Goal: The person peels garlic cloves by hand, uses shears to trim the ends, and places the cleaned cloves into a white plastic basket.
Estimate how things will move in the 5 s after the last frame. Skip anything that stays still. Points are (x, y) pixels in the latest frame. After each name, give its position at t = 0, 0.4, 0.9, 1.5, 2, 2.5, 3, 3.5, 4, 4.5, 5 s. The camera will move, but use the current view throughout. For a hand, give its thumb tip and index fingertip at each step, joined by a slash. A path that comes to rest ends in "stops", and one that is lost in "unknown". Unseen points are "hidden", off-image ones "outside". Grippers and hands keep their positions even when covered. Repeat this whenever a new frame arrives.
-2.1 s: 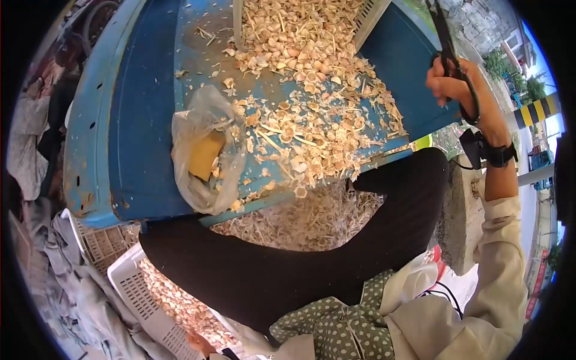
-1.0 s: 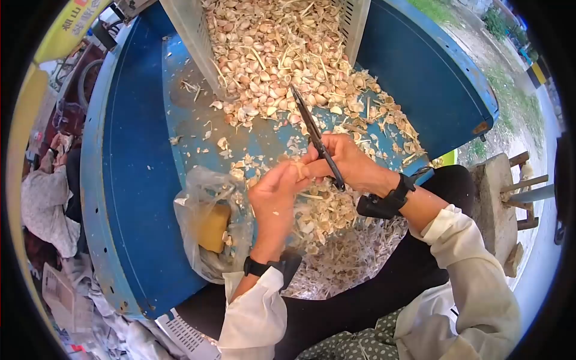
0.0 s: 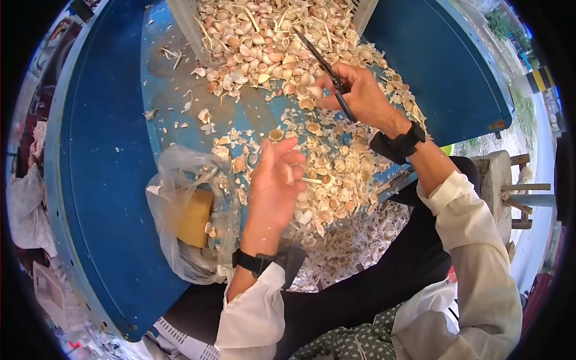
black-handled metal shears: (333, 77) (325, 133) (335, 145) (291, 77) (262, 95) (280, 72) (262, 68) (395, 65) (546, 230) (531, 158) (326, 165)
handful of garlic cloves: (288, 174) (285, 176) (281, 180) (276, 184) (268, 174) (267, 170) (275, 168) (269, 173) (279, 203) (294, 225) (295, 227)
left hand: (262, 142)/(292, 141) (281, 155)/(281, 139) (292, 157)/(288, 142) (262, 152)/(276, 160) (251, 147)/(268, 138) (250, 146)/(258, 141) (256, 146)/(272, 145) (250, 144)/(266, 151) (274, 175)/(283, 169) (280, 203)/(289, 198) (284, 198)/(289, 181)
right hand: (322, 103)/(330, 93) (323, 159)/(328, 136) (343, 162)/(360, 140) (287, 94)/(302, 86) (273, 106)/(280, 95) (285, 84)/(290, 74) (273, 80)/(275, 73) (370, 79)/(379, 83) (540, 215)/(538, 217) (525, 152)/(526, 155) (349, 188)/(353, 177)

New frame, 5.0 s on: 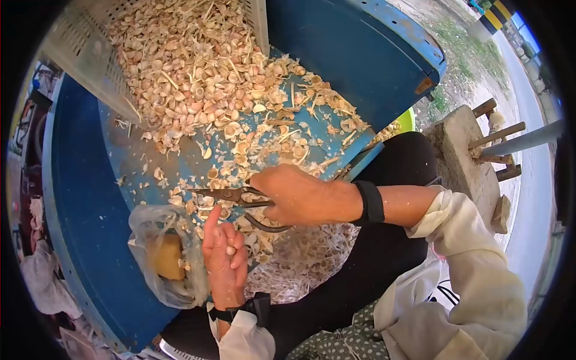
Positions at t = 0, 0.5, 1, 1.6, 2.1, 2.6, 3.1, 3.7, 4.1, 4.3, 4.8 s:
black-handled metal shears: (238, 195) (218, 225) (203, 233) (198, 229) (193, 210) stops
handful of garlic cloves: (230, 250) hidden hidden hidden (179, 248) (246, 315) (221, 288) (203, 265) (195, 254) (199, 249) (203, 245)
left hand: (213, 230)/(218, 215) (202, 230)/(211, 211) (186, 241)/(194, 220) (179, 237)/(187, 217) (173, 226)/(172, 219) (246, 320)/(254, 300) outside outside (180, 245)/(184, 229) (182, 240)/(185, 221) (180, 241)/(195, 216)
right hand: (267, 208)/(268, 198) (308, 110)/(308, 96) (327, 120)/(321, 111) (262, 103)/(258, 100) (238, 151)/(236, 146) (245, 133)/(239, 131) (233, 125)/(231, 121) (233, 124)/(228, 119) (246, 337)/(237, 336) outside (208, 268)/(204, 267)

